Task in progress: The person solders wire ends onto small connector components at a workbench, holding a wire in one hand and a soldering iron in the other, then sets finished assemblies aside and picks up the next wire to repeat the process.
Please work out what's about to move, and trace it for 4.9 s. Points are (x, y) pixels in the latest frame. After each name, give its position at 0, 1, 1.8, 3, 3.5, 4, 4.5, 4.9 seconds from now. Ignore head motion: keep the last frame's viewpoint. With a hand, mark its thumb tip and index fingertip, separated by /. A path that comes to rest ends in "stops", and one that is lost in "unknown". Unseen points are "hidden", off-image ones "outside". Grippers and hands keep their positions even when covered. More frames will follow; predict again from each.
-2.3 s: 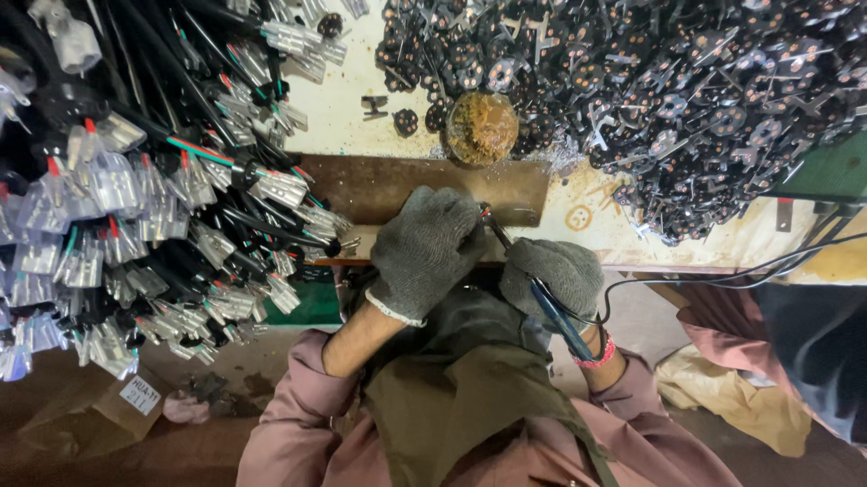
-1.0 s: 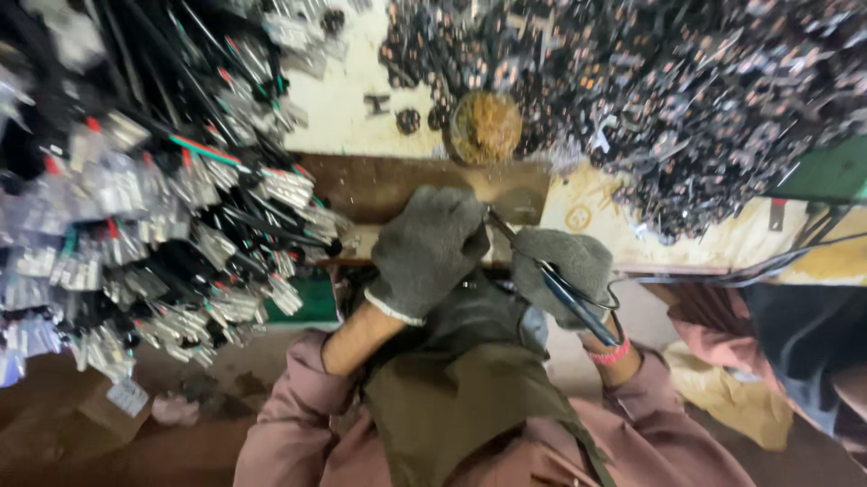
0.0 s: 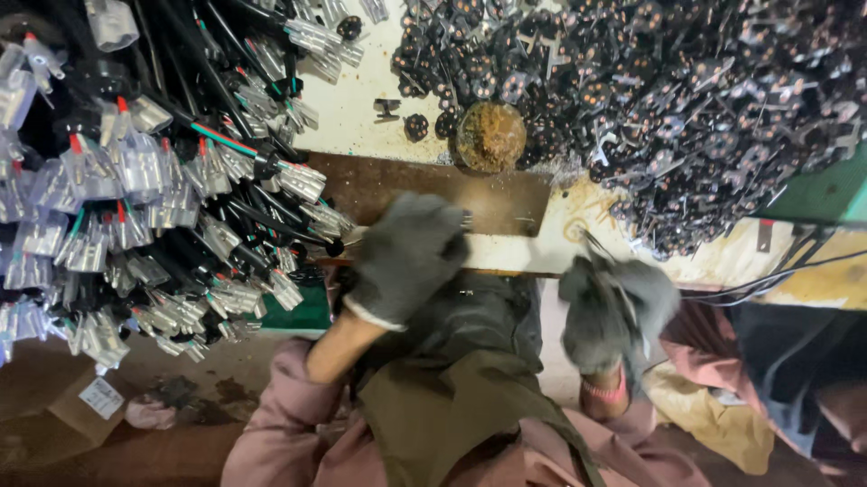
blue-handled soldering iron: (616, 295) (544, 262) (565, 275) (590, 258) (595, 265) (579, 301) (559, 278) (559, 302)
black cable with red and green wires: hidden (449, 220) (483, 228) hidden hidden hidden hidden hidden
small round black connector: (465, 221) (457, 218) (489, 225) hidden hidden hidden hidden hidden
left hand: (461, 234)/(458, 221) (446, 222)/(445, 222) (470, 235)/(468, 233) (444, 116)/(425, 90) (385, 106)/(338, 46) (470, 326)/(489, 270) (464, 271)/(470, 251) (468, 271)/(467, 251)
right hand: (566, 268)/(579, 253) (503, 228)/(532, 206) (545, 259)/(548, 243) (576, 215)/(562, 222) (574, 223)/(599, 225) (526, 258)/(538, 252) (508, 265)/(541, 237) (494, 273)/(516, 261)

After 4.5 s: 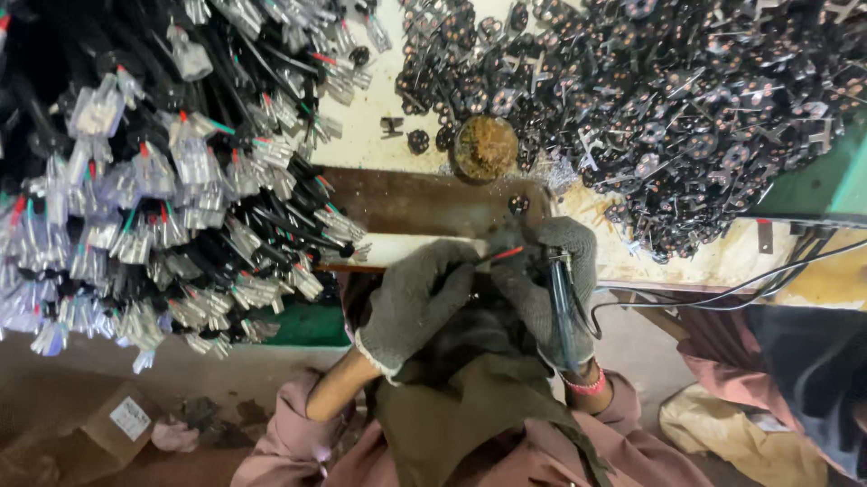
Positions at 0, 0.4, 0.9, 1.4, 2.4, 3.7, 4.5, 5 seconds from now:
blue-handled soldering iron: (559, 281) (558, 303) (565, 299) (566, 289) (557, 262) (546, 295) stops
small round black connector: (518, 204) (518, 204) (518, 204) (518, 204) (513, 205) (499, 215) (502, 217) (505, 220)
black cable with red and green wires: (488, 258) (485, 258) (494, 265) (486, 273) (445, 191) (491, 223) hidden hidden
left hand: (466, 274)/(472, 255) (469, 273)/(467, 254) (472, 283)/(475, 260) (477, 286)/(476, 268) (463, 185)/(455, 182) (496, 234)/(486, 229) (497, 242)/(493, 228) (494, 244)/(495, 224)
right hand: (510, 270)/(540, 243) (496, 277)/(516, 265) (547, 271)/(533, 257) (504, 279)/(514, 260) (513, 227)/(555, 216) (515, 283)/(526, 258) (525, 283)/(535, 262) (516, 279)/(526, 253)

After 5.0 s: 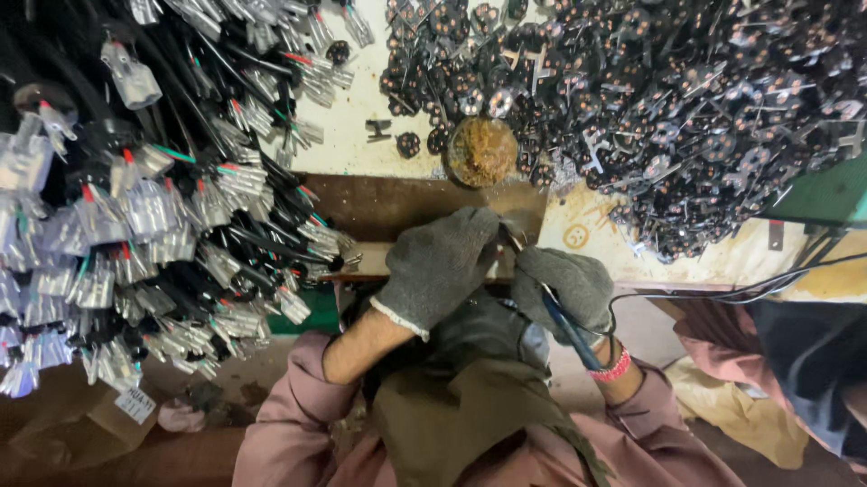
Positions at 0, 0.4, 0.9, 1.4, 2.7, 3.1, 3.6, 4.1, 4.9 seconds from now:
blue-handled soldering iron: (550, 298) (551, 294) (557, 294) (601, 341) (567, 285) (558, 286) (572, 288) (576, 280) (542, 287)
small round black connector: (503, 225) (498, 221) (498, 220) (485, 235) (478, 232) (484, 236) (488, 237) (491, 235) (495, 232)
black cable with red and green wires: hidden hidden hidden hidden (486, 258) (482, 247) (492, 258) (492, 250) (491, 236)
left hand: (491, 247)/(491, 225) (494, 245)/(491, 228) (493, 245)/(491, 223) (476, 248)/(466, 245) (476, 268)/(478, 251) (472, 273)/(475, 255) (487, 271)/(487, 257) (447, 159)/(440, 163) (483, 252)/(478, 236)
right hand: (514, 283)/(525, 257) (517, 288)/(528, 261) (530, 275)/(540, 251) (545, 274)/(553, 249) (509, 265)/(554, 236) (532, 261)/(545, 236) (515, 264)/(561, 240) (533, 250)/(575, 238) (502, 250)/(517, 235)

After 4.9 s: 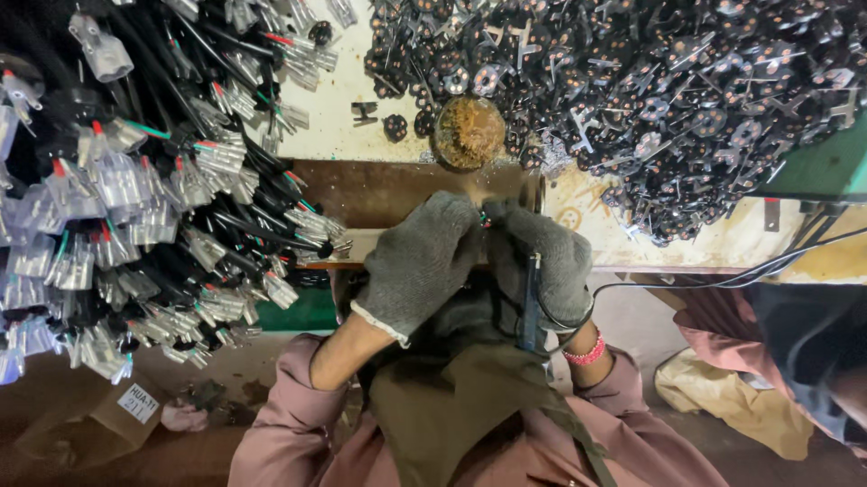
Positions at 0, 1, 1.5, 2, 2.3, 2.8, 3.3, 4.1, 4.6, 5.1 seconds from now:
blue-handled soldering iron: (534, 271) (549, 288) (538, 291) (541, 287) (538, 294) (549, 285) (548, 281) (543, 282) (556, 240) (568, 276)
small round black connector: (486, 216) (487, 216) (487, 216) (485, 211) (485, 213) (486, 214) (485, 212) (449, 213) stops
black cable with red and green wires: (481, 219) (482, 217) (481, 216) (480, 215) hidden hidden hidden (445, 216) stops
left hand: (473, 236)/(468, 219) (477, 224)/(472, 214) (481, 233)/(479, 218) (480, 229)/(476, 212) (480, 234)/(475, 217) (479, 232)/(476, 215) (479, 238)/(475, 218) (444, 224)/(436, 213) (447, 221)/(440, 212) (447, 223)/(440, 220)
right hand: (494, 234)/(507, 218) (510, 280)/(523, 256) (505, 284)/(516, 257) (513, 287)/(523, 259) (513, 286)/(522, 260) (520, 277)/(531, 251) (518, 278)/(529, 252) (515, 263)/(533, 247) (523, 219)/(530, 197) (536, 257)/(538, 234)

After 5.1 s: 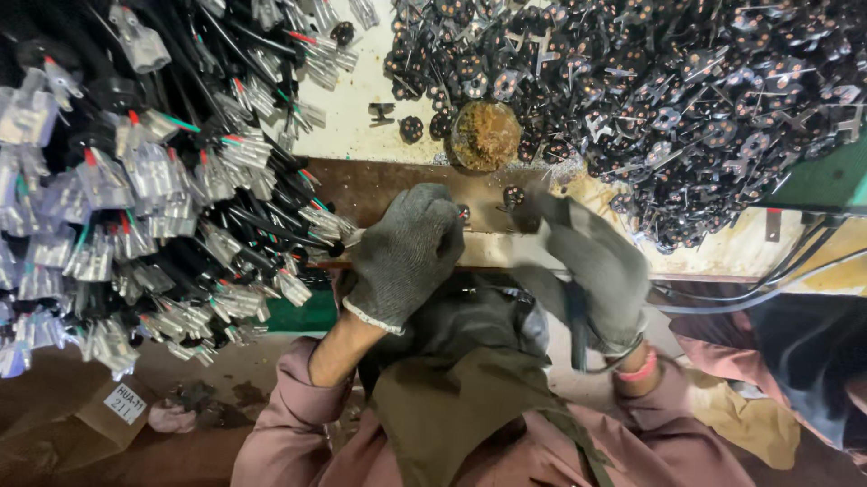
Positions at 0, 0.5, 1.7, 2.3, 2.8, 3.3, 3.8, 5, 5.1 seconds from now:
blue-handled soldering iron: (574, 281) (533, 264) (582, 251) (583, 253) (572, 248) (650, 290) (547, 278) (619, 254) (613, 258)
left hand: (458, 226)/(451, 222) (473, 259)/(478, 230) unknown
right hand: (542, 262)/(545, 239) (518, 254)/(530, 228) (555, 213)/(586, 211) (550, 212)/(582, 213) (546, 213)/(568, 206) (583, 253)/(586, 242) (505, 254)/(508, 241) (591, 218)/(585, 204) (585, 220)/(579, 203)

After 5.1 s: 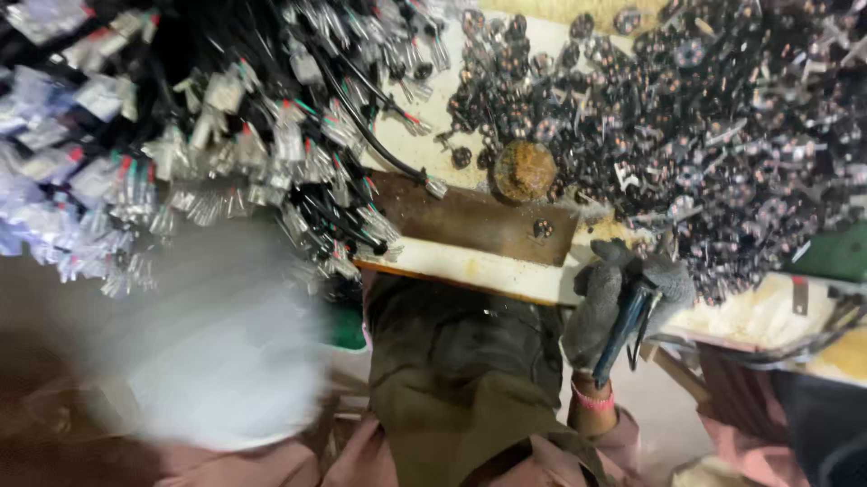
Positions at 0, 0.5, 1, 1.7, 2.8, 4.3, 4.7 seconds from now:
blue-handled soldering iron: (633, 306) (622, 303) (590, 321) (590, 321) (585, 322) (580, 341) (572, 326)
small round black connector: (542, 229) (542, 229) (542, 229) (542, 229) (542, 229) (523, 241) (522, 242)
black cable with red and green wires: (371, 138) (367, 155) (514, 281) (520, 282) (520, 297) (513, 235) (514, 235)
left hand: (363, 246)/(328, 212) (389, 270)/(386, 238) (493, 307)/(494, 290) (503, 299)/(509, 275) (512, 299)/(513, 294) (507, 250)/(500, 248) (510, 251)/(500, 249)
right hand: (609, 265)/(605, 250) (597, 270)/(587, 262) (552, 295)/(568, 285) (528, 293)/(577, 272) (545, 290)/(573, 278) (551, 307)/(565, 289) (539, 309)/(553, 290)

